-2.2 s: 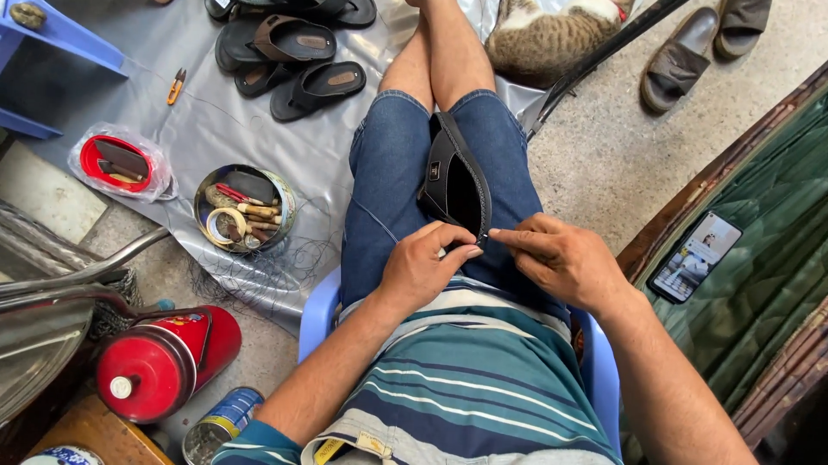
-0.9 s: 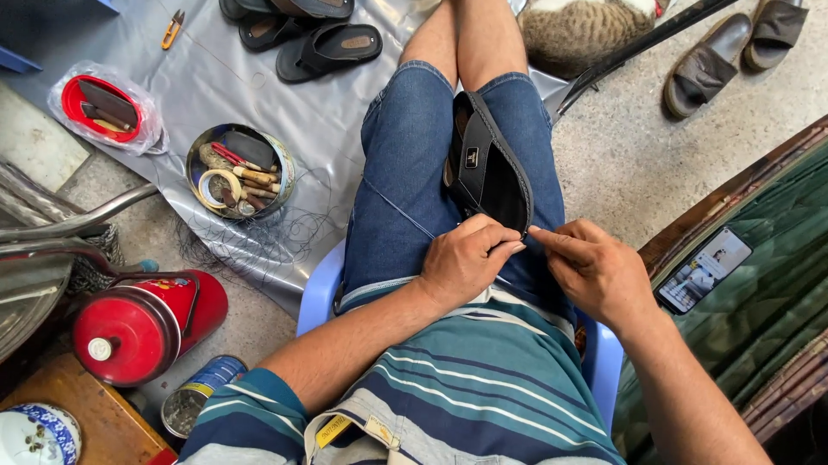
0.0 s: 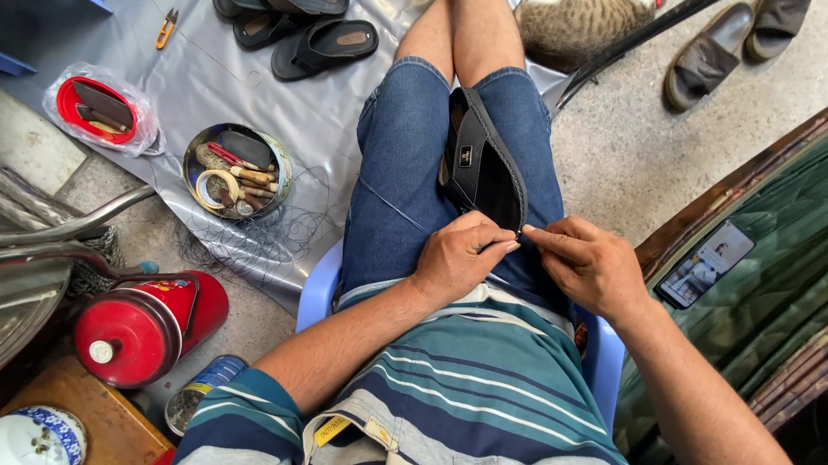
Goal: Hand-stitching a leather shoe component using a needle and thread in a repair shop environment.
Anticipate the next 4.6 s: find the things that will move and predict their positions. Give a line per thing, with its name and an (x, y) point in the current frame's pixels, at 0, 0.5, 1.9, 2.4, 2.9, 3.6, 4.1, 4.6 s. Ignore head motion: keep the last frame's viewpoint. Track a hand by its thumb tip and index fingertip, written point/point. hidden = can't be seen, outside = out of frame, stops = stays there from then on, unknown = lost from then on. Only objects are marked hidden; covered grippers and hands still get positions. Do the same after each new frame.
wooden-handled stitching awl: (534, 239) (525, 235) (564, 245) (562, 239) (550, 253) (760, 235) (573, 244) (555, 242)
long thin stitching thread: (401, 216) (405, 212) (513, 242) (506, 245) (498, 237) (485, 224) (504, 232) (514, 236)
left hand: (510, 242)/(515, 232) (508, 242)/(514, 232) (495, 228)/(523, 209) (478, 240)/(491, 195) (470, 253)/(484, 213) (441, 215)/(452, 188) (457, 248)/(468, 244) (488, 269)/(502, 237)
right hand: (546, 250)/(527, 232) (535, 246)/(522, 232) (581, 270)/(548, 234) (529, 249)/(528, 209) (518, 251)/(527, 262) outside (534, 242)/(535, 210) (525, 231)/(514, 227)

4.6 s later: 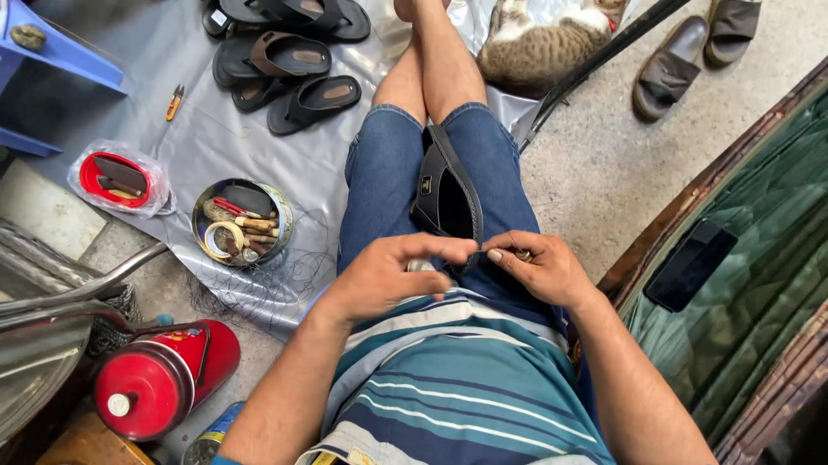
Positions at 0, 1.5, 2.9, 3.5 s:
wooden-handled stitching awl: (521, 256) (489, 254) (492, 248) (480, 245)
long thin stitching thread: (479, 253) (371, 236) (380, 239) (461, 237)
left hand: (451, 285)/(463, 255) (462, 259)/(463, 251) (472, 258)/(479, 249) (452, 243)/(457, 219)

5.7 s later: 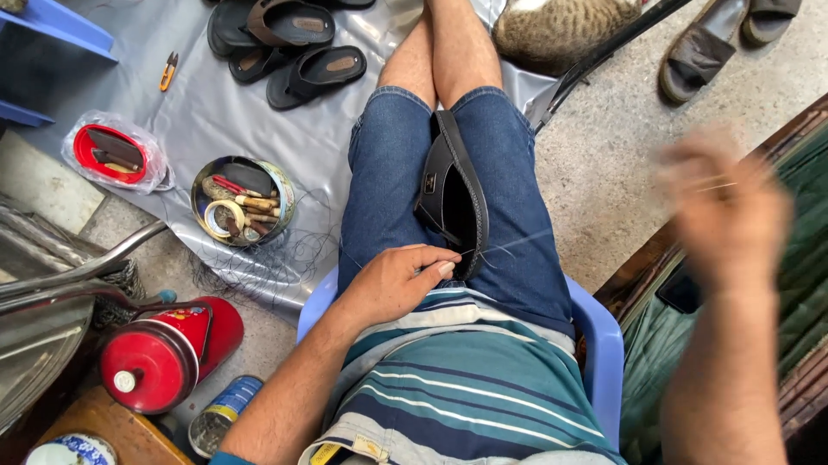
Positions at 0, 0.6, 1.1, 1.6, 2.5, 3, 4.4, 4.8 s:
wooden-handled stitching awl: (712, 187) (533, 254) (534, 263) (513, 248) (510, 257) (508, 255) hidden (559, 264)
long thin stitching thread: (507, 244) (472, 255) (479, 253) (412, 225) (387, 244) (389, 241) (490, 268) (502, 254)
left hand: (447, 268)/(459, 261) (456, 289)/(463, 253) (462, 250)/(472, 228) (299, 183)/(276, 172) (492, 264)/(493, 256) (491, 264)/(495, 255) (478, 256)/(505, 237) (469, 255)/(497, 235)
right hand: (696, 173)/(709, 141) (502, 254)/(494, 249) (504, 270)/(504, 270) (520, 258)/(503, 240) (528, 273)/(506, 254) (523, 264)/(504, 252) (536, 273)/(519, 252) (527, 277)/(520, 236)

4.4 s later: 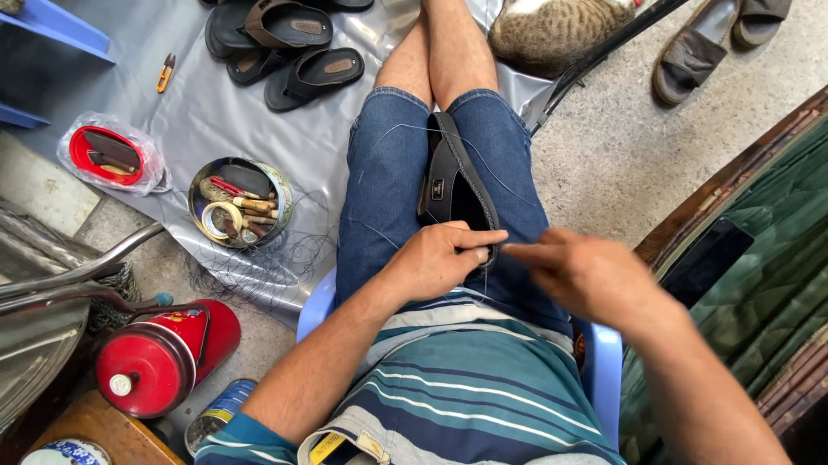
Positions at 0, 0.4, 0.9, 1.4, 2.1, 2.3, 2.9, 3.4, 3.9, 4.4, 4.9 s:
wooden-handled stitching awl: hidden (557, 260) (520, 259) (518, 260) (777, 214) (576, 236) (530, 253) (530, 264) (510, 241) (497, 247) (509, 250)
long thin stitching thread: (489, 265) (501, 251) (479, 261) (478, 260) (513, 236) (501, 235) (476, 250) (481, 251) (415, 230) (379, 235) (387, 243)
left hand: (477, 253)/(504, 233) (468, 251)/(495, 232) (475, 275)/(481, 221) (468, 274)/(471, 216) (444, 257)/(451, 256) (441, 264)/(453, 258) (471, 274)/(472, 236) (466, 258)/(475, 231) (251, 177)/(229, 167) (474, 258)/(475, 246) (492, 259)/(496, 250)
right hand: (534, 269)/(517, 248) (526, 273)/(519, 233) (499, 264)/(498, 257) (504, 251)/(490, 253) (807, 159)/(816, 161) (562, 223)/(560, 195) (503, 251)/(495, 249) (500, 267)/(498, 267) (521, 251)/(505, 231) (517, 258)/(492, 241) (531, 265)/(509, 247)

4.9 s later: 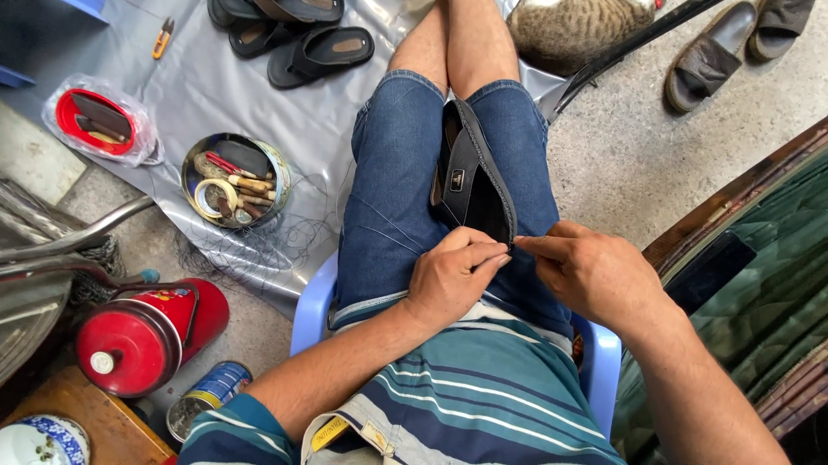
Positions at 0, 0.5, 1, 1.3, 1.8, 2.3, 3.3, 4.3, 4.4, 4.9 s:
wooden-handled stitching awl: (520, 248) (517, 245) (516, 243) (507, 244) hidden hidden (512, 245) (508, 242) (515, 242) (550, 245)
long thin stitching thread: (395, 232) (391, 229) (390, 228) (386, 227) (388, 216) (382, 222) (387, 228) (386, 227) (498, 246) (490, 245)
left hand: (503, 256)/(508, 248) (500, 254)/(505, 246) (497, 254)/(502, 244) (494, 253)/(498, 246) (491, 242)/(502, 231) (481, 245)/(508, 215) (488, 256)/(488, 240) (485, 245)/(511, 220) (485, 237)/(510, 215) (471, 251)/(485, 206)
right hand: (542, 265)/(520, 245) (530, 250)/(513, 236) (520, 243)/(511, 239) (518, 245)/(511, 238) (522, 251)/(509, 239) (543, 266)/(512, 242) (537, 259)/(509, 240) (525, 260)/(511, 243) (558, 265)/(530, 236) (518, 249)/(516, 245)

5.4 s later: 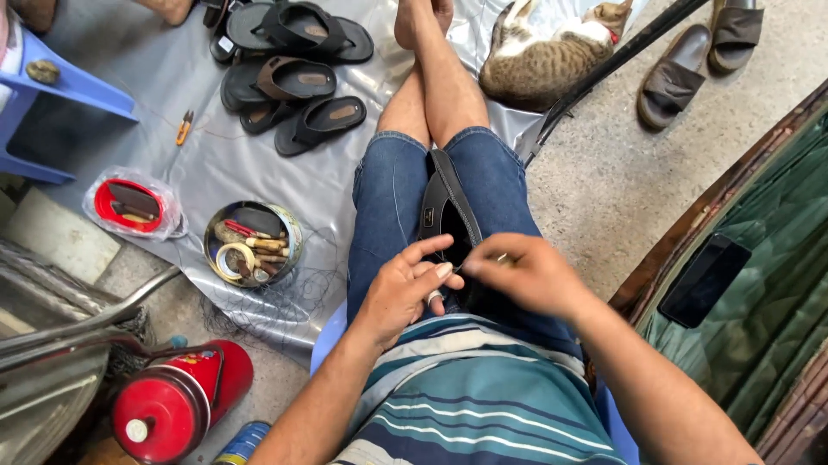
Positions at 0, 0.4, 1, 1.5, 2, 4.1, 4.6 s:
black flip-flop sandal with metal badge: (449, 213) (452, 232) (459, 230) (455, 244) (458, 249) (433, 223) (435, 225)
wooden-handled stitching awl: (502, 260) (775, 185) (528, 269) (523, 292) (503, 259) (466, 260) (467, 268)
long thin stitching thread: (458, 269) (510, 263) (476, 273) hidden hidden (414, 318) hidden
left hand: (447, 271)/(447, 241) (441, 289)/(449, 277) (462, 291)/(459, 260) (460, 285)/(467, 259) (459, 291)/(463, 258) (380, 333)/(387, 343) unknown
right hand: (481, 264)/(477, 254) (731, 167)/(736, 156) (498, 274)/(493, 273) (497, 281)/(493, 283) (478, 261)/(502, 281) (453, 270)/(458, 256) (451, 278)/(452, 210)

